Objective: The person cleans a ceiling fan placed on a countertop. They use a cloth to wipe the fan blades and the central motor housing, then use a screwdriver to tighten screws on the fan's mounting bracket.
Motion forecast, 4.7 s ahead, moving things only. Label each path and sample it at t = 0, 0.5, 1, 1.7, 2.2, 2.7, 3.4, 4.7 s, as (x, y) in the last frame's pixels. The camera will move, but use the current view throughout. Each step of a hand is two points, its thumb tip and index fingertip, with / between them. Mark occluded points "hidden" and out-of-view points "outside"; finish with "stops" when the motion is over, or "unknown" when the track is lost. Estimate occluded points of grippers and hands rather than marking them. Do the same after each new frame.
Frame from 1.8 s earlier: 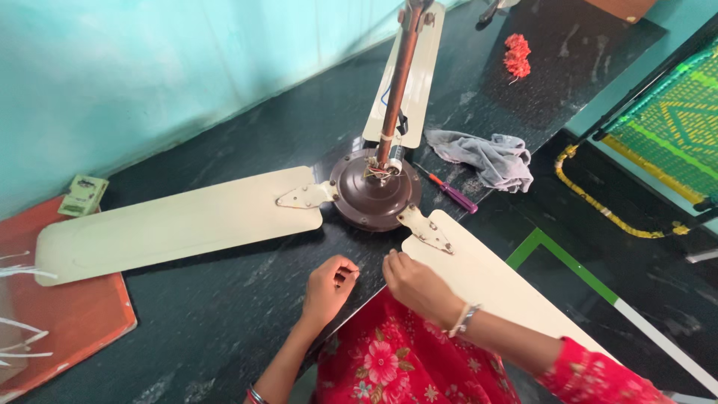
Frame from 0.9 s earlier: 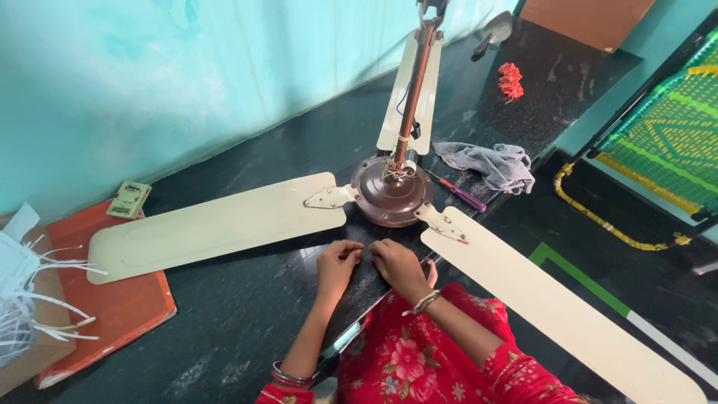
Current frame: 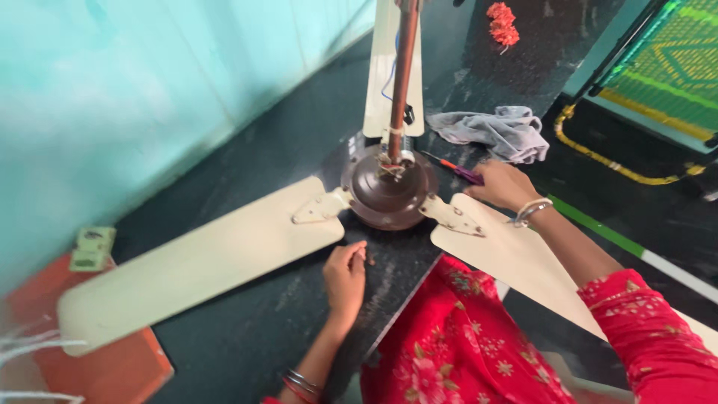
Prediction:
purple-handled screwdriver: (459, 171) (478, 168) (472, 173) (463, 173) (463, 174) (457, 174) (456, 174) (424, 172)
left hand: (360, 250)/(362, 242) (341, 240)/(346, 236) (357, 248)/(360, 243) (355, 247)/(358, 244) (358, 252)/(361, 248) (355, 251)/(357, 248) (356, 248)/(358, 244) (410, 203)/(380, 173)
right hand: (468, 192)/(475, 174) (487, 174)/(490, 171) (485, 179)/(481, 165) (475, 179)/(471, 165) (468, 181)/(469, 171) (462, 176)/(465, 170) (462, 175)/(465, 170) (430, 132)/(436, 164)

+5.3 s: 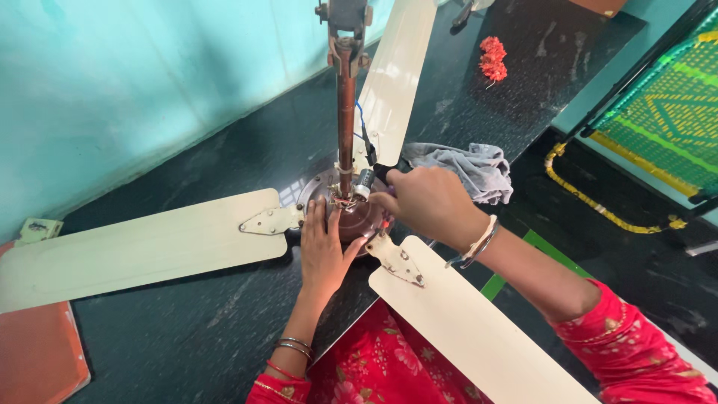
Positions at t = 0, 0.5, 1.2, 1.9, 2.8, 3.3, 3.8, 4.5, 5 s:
purple-handled screwdriver: (387, 219) (401, 205) (402, 205) (390, 213) (394, 208) (400, 208) (393, 208) (409, 220) (401, 216)
right hand: (372, 199)/(399, 195) (400, 183)/(415, 185) (401, 185)/(406, 181) (385, 187)/(399, 184) (397, 189)/(409, 184) (397, 187)/(394, 192) (391, 179)/(401, 199) (427, 170)/(419, 200) (424, 169)/(414, 199)

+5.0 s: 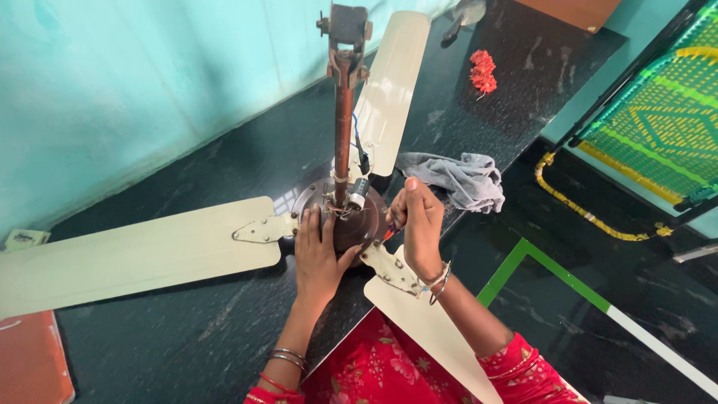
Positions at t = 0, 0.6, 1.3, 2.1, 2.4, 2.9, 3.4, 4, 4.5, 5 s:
purple-handled screwdriver: (393, 228) (391, 225) (379, 232) (386, 228) (393, 226) (407, 224) (402, 225) (390, 230) stops
right hand: (415, 181)/(406, 211) (417, 179)/(405, 209) (395, 189)/(387, 213) (395, 193)/(399, 220) (382, 204)/(385, 225) (436, 174)/(429, 203) (424, 174)/(418, 203) (404, 180)/(398, 206) (404, 177)/(397, 202) (395, 181)/(394, 210)

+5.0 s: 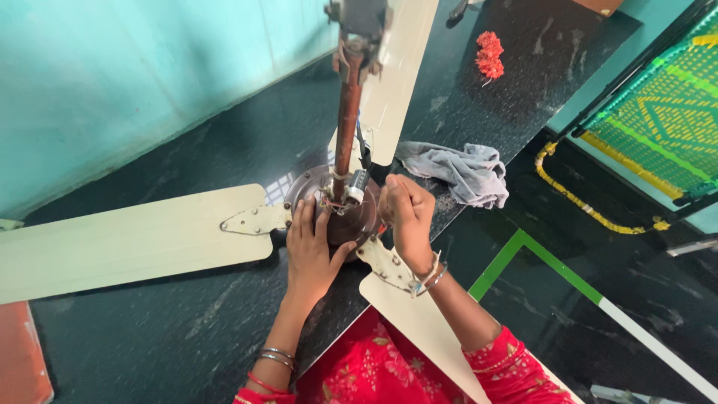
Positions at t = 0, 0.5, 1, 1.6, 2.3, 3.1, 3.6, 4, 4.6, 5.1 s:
cream fan blade: (454, 342) (454, 342) (454, 342) (454, 342) (494, 363) (510, 361) stops
left hand: (353, 242)/(325, 203) (352, 243)/(327, 202) (353, 243)/(327, 203) (345, 266)/(319, 253) (397, 296)/(405, 290) stops
right hand: (393, 176)/(391, 208) (369, 203)/(387, 226) (381, 207)/(404, 197) (390, 231)/(367, 212) (374, 216)/(391, 200) (384, 221)/(378, 200) (382, 222)/(384, 199) (391, 219)/(388, 207) (392, 206)/(398, 188) (377, 215)/(376, 197)

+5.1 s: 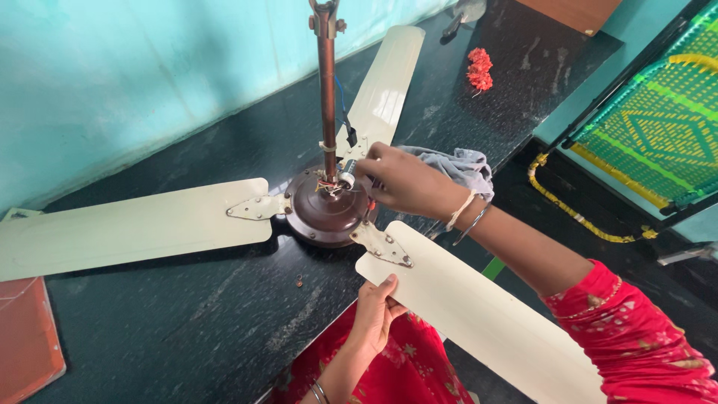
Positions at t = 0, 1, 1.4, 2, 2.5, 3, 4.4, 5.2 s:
purple-handled screwdriver: (372, 201) (422, 177) hidden hidden hidden (412, 211) stops
grey cloth: (459, 168) (459, 168) (459, 168) (459, 168) (459, 168) (459, 168) (477, 214) (357, 282)
cream fan blade: (487, 321) (487, 319) (486, 319) (480, 320) (477, 321) (433, 370) (397, 346) (404, 306)
small metal screw: (366, 223) (367, 223) (367, 223) (361, 223) (361, 221) (337, 246) hidden (301, 282)
left hand: (391, 275)/(399, 271) (391, 276)/(399, 271) (393, 275)/(400, 268) (391, 274)/(398, 269) (392, 274)/(399, 268) (364, 320)/(375, 314) (327, 280)/(348, 274) (309, 234)/(348, 224)
right hand: (364, 189)/(363, 174) (426, 181)/(426, 173) (387, 207)/(389, 199) (363, 217)/(360, 217) (365, 218)/(360, 217) (345, 242)/(340, 236) (516, 191)/(504, 185) (347, 299)/(340, 274)

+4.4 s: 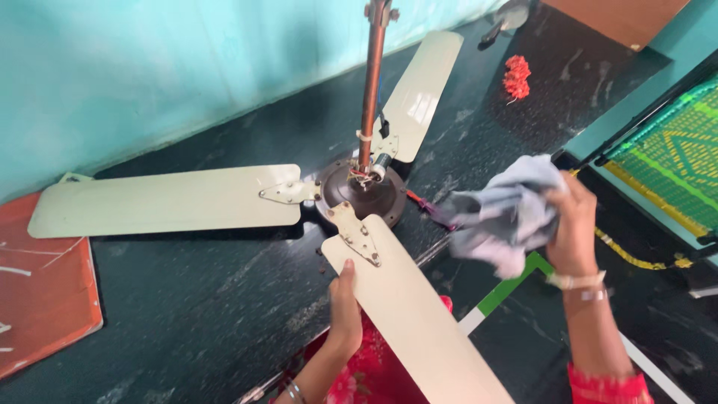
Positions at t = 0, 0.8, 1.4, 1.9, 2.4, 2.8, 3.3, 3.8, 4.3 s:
grey cloth: (505, 213) (382, 258) (382, 213) (380, 204) (397, 241) (439, 255) (386, 301) (357, 225) (369, 218)
cream fan blade: (417, 331) (422, 289) (414, 286) (410, 284) (426, 285) (420, 267) (385, 271) (391, 287) (412, 300)
left hand: (348, 266)/(368, 263) (335, 220)/(373, 214) (341, 222)/(360, 209) (339, 222)/(357, 207) (337, 222)/(360, 209) (340, 218)/(365, 198) (344, 217)/(351, 190) (335, 251)/(361, 229) (352, 252)/(373, 237)
right hand: (546, 196)/(534, 188) (367, 286)/(362, 261) (362, 228)/(364, 201) (358, 220)/(352, 193) (369, 262)/(367, 238) (420, 256)/(446, 231) (380, 349)/(376, 298) (344, 233)/(362, 189) (349, 227)/(359, 186)

